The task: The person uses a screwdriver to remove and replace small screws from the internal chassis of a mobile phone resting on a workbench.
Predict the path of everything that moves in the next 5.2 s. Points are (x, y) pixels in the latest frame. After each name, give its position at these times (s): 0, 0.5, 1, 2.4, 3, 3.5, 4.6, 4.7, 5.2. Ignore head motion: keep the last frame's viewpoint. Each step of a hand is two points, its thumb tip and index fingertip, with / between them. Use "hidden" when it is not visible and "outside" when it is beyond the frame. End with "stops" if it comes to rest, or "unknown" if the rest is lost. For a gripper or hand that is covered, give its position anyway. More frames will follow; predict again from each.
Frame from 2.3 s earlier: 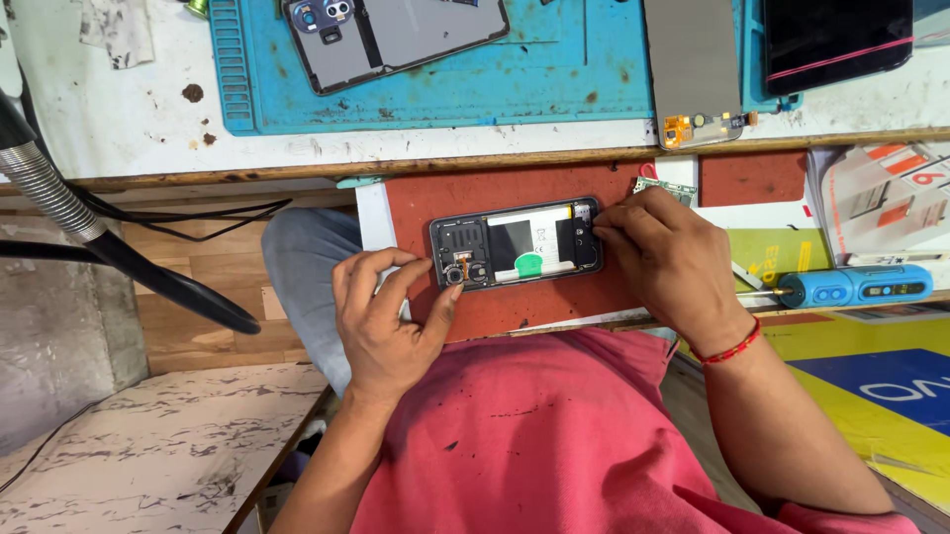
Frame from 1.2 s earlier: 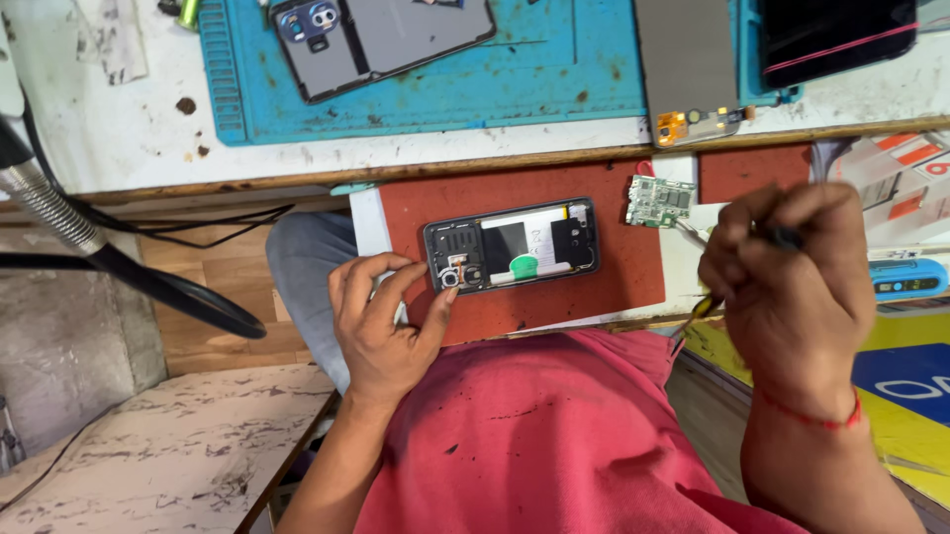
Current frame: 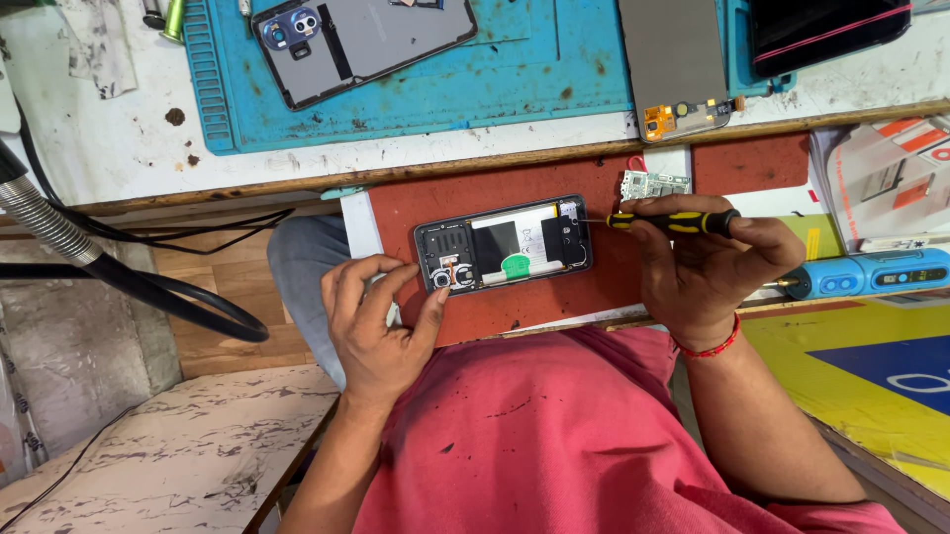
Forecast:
black and yellow screwdriver: (668, 223) (668, 221) (677, 216) (648, 264) (641, 275) (632, 284) (650, 276) (650, 278) (652, 285)
left hand: (442, 290)/(416, 272) (442, 292)/(415, 272) (440, 293)/(413, 270) (538, 294)/(532, 283) (531, 299)/(530, 289) (530, 298)/(529, 289) (540, 298)/(534, 290) (537, 299)/(531, 290) (529, 302)/(530, 289)
right hand: (638, 219)/(720, 225) (637, 220)/(720, 223) (649, 215)/(728, 220) (621, 263)/(719, 247) (616, 276)/(699, 262) (608, 289)/(687, 280) (625, 279)/(718, 261) (625, 282)/(711, 258) (625, 291)/(715, 272)

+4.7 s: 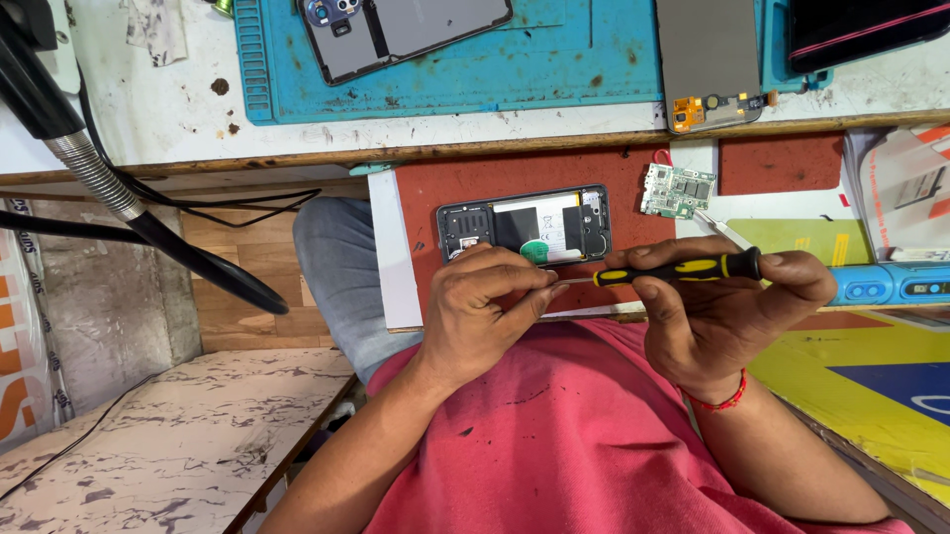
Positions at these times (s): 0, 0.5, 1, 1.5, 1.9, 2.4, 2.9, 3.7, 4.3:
black and yellow screwdriver: (671, 271) (673, 278) (660, 285) (682, 247) (696, 221) (693, 219) (699, 218) (678, 230) (660, 213)
left hand: (554, 289)/(548, 280) (545, 292)/(548, 278) (542, 295)/(547, 280) (517, 280)/(503, 263) (481, 276)/(458, 249) (484, 278)/(459, 250) (484, 279)/(462, 250) (483, 279)/(461, 250) (476, 278)/(452, 251)
right hand: (644, 275)/(735, 253) (644, 283)/(739, 267) (626, 282)/(725, 271) (659, 241)/(755, 248) (673, 223)/(759, 227) (673, 217)/(757, 225) (678, 218)/(762, 223) (657, 226)/(735, 235) (610, 209)/(660, 198)

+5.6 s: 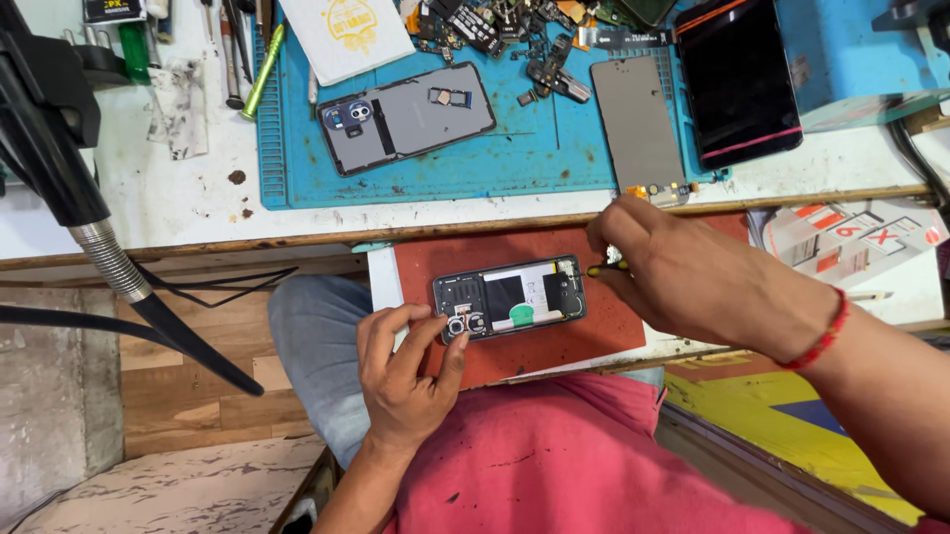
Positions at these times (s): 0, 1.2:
black and yellow screwdriver: (629, 264) (484, 156)
left hand: (463, 335)/(444, 320) (469, 350)/(448, 339)
right hand: (602, 275)/(611, 239) (456, 135)/(461, 135)

